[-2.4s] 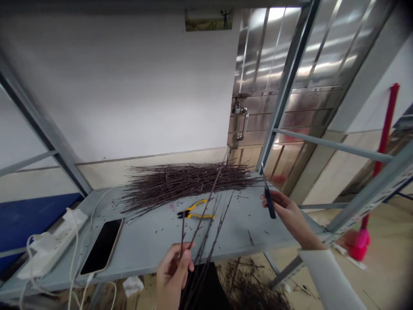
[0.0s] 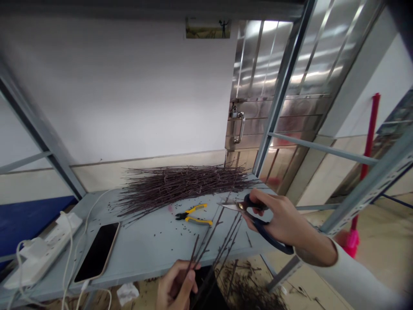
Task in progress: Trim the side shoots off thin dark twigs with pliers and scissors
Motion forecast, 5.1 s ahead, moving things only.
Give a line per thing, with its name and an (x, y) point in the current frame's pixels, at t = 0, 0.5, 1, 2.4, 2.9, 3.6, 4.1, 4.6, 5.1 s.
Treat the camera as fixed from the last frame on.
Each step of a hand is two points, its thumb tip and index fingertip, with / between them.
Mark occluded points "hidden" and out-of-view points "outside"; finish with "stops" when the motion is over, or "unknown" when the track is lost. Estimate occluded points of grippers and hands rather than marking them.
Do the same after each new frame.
dark-handled scissors: (255, 217) (253, 231) (258, 243) (258, 242) (288, 207) (250, 223) stops
yellow-handled cutting pliers: (192, 215) (192, 215) (192, 215) (192, 215) (192, 215) (192, 215) (191, 218) (207, 211) (214, 233)
thin dark branched twig: hidden (212, 249) (219, 242) (215, 245) (192, 233) (186, 238) (182, 245) (188, 247) (190, 247)
right hand: (246, 216)/(256, 210) (241, 230)/(254, 224) (240, 249)/(246, 237) (240, 241)/(258, 230) (272, 201)/(283, 199) (232, 208)/(232, 205) (202, 229)/(196, 214) (209, 219)/(204, 208) (225, 237)/(211, 216)

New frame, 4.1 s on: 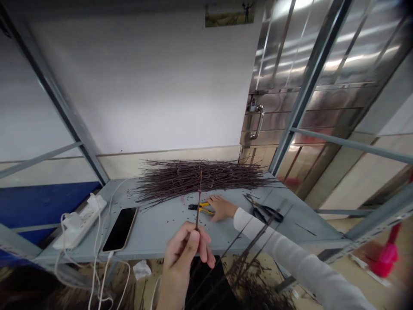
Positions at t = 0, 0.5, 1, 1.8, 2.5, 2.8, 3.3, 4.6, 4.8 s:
yellow-handled cutting pliers: (203, 208) (218, 201) hidden hidden hidden hidden hidden hidden hidden
thin dark branched twig: (197, 227) (202, 229) (204, 230) (201, 224) (202, 219) (205, 226) (212, 235) (214, 233) (215, 234)
left hand: (196, 230)/(206, 243) (201, 231)/(212, 244) (204, 231)/(215, 245) (203, 223)/(210, 235) (202, 217)/(210, 226) (206, 223)/(212, 237) (213, 236)/(227, 250) (212, 233)/(210, 265) (214, 234)/(211, 269)
right hand: (213, 220)/(207, 206) (221, 210)/(216, 200) (237, 226)/(224, 206) (231, 219)/(223, 199) (224, 228)/(221, 217) (240, 249)/(227, 240) (245, 257)/(233, 246) (233, 232)/(224, 209) (231, 235)/(221, 212)

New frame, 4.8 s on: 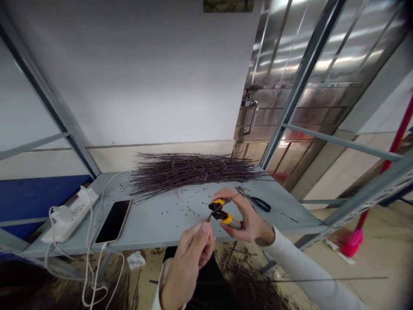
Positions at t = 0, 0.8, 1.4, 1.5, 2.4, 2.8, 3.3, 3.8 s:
yellow-handled cutting pliers: (224, 213) (229, 218) (224, 213) (225, 214) (228, 219) (229, 219) (232, 220) (227, 217)
thin dark branched twig: (208, 220) (208, 221) (206, 218) (206, 218) (210, 222) (199, 215) (202, 217) (207, 219)
left hand: (208, 220)/(204, 252) (208, 221)/(203, 252) (207, 217)/(202, 246) (208, 218)/(202, 247) (209, 222)/(207, 253) (199, 217)/(198, 246) (201, 218)/(199, 248) (205, 220)/(203, 249)
right hand: (223, 222)/(214, 200) (229, 237)/(217, 210) (224, 225)/(214, 203) (224, 224)/(215, 203) (229, 233)/(216, 208) (231, 236)/(218, 215) (231, 235)/(219, 214) (228, 232)/(215, 209)

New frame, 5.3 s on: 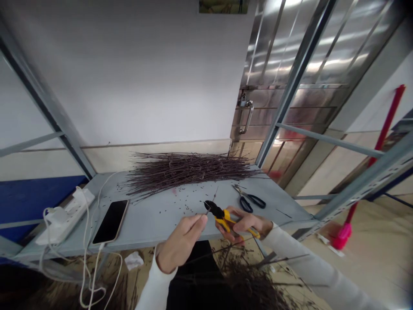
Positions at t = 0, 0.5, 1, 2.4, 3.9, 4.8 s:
dark-handled scissors: (248, 199) (248, 199) (248, 199) (246, 199) (228, 209) (252, 203)
yellow-handled cutting pliers: (226, 219) (222, 206) (223, 204) (219, 205) stops
thin dark branched twig: (206, 214) (202, 208) (204, 207) (203, 204) (202, 206) (197, 204)
left hand: (206, 213)/(196, 234) (198, 216)/(203, 212) (204, 213)/(209, 219) (208, 205)/(201, 231) (204, 207)/(199, 228) (200, 206)/(196, 230)
right hand: (237, 232)/(224, 232) (223, 220)/(217, 209) (224, 216)/(217, 199) (250, 204)/(251, 199) (215, 214)/(231, 212) (251, 205)/(254, 202)

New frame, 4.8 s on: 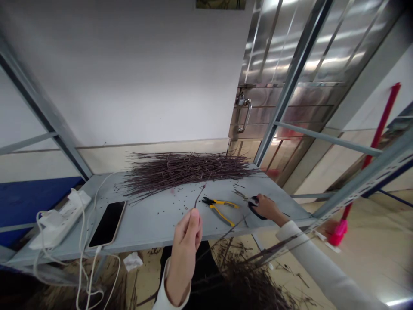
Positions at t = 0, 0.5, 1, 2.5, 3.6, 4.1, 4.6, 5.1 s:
yellow-handled cutting pliers: (219, 208) (220, 205) (215, 206) hidden hidden (207, 230) hidden hidden
thin dark branched twig: (196, 206) (201, 204) (197, 208) (199, 208) (195, 207) (198, 205) (199, 205) (207, 211)
left hand: (198, 208)/(194, 233) (203, 206)/(200, 230) (200, 209)/(196, 235) (202, 209)/(198, 233) (196, 207)/(191, 229) (198, 207)/(196, 224) (202, 207)/(198, 226) (209, 211)/(199, 230)
right hand: (250, 205)/(253, 202) (224, 217)/(224, 201) (221, 211)/(218, 205) (226, 225)/(217, 209) (221, 219)/(212, 202) (220, 237)/(212, 227) (226, 217)/(221, 200) (235, 213)/(222, 196)

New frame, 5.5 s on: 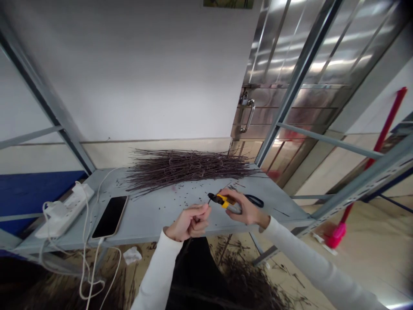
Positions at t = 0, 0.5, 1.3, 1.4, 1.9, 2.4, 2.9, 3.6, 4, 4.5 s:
yellow-handled cutting pliers: (224, 202) (215, 200) (219, 201) (219, 202) (224, 200) (226, 191) (227, 200) (230, 203) (224, 201) (224, 205)
thin dark branched twig: (208, 203) (199, 197) (201, 203) (201, 202) (207, 194) (206, 187) (204, 194) (207, 197) (208, 192) (204, 193)
left hand: (209, 203)/(197, 218) (202, 197)/(197, 212) (206, 200)/(205, 202) (204, 200)/(205, 200) (206, 196)/(211, 195) (210, 185)/(214, 187) (214, 196)/(213, 200) (210, 195)/(215, 199) (206, 195)/(211, 193) (205, 191)/(209, 197)
right hand: (227, 213)/(216, 198) (225, 216)/(217, 209) (227, 213)/(224, 210) (227, 215)/(225, 213) (229, 213)/(225, 208) (231, 202)/(232, 189) (229, 212)/(226, 197) (229, 217)/(229, 209) (218, 211)/(224, 214) (223, 223)/(221, 210)

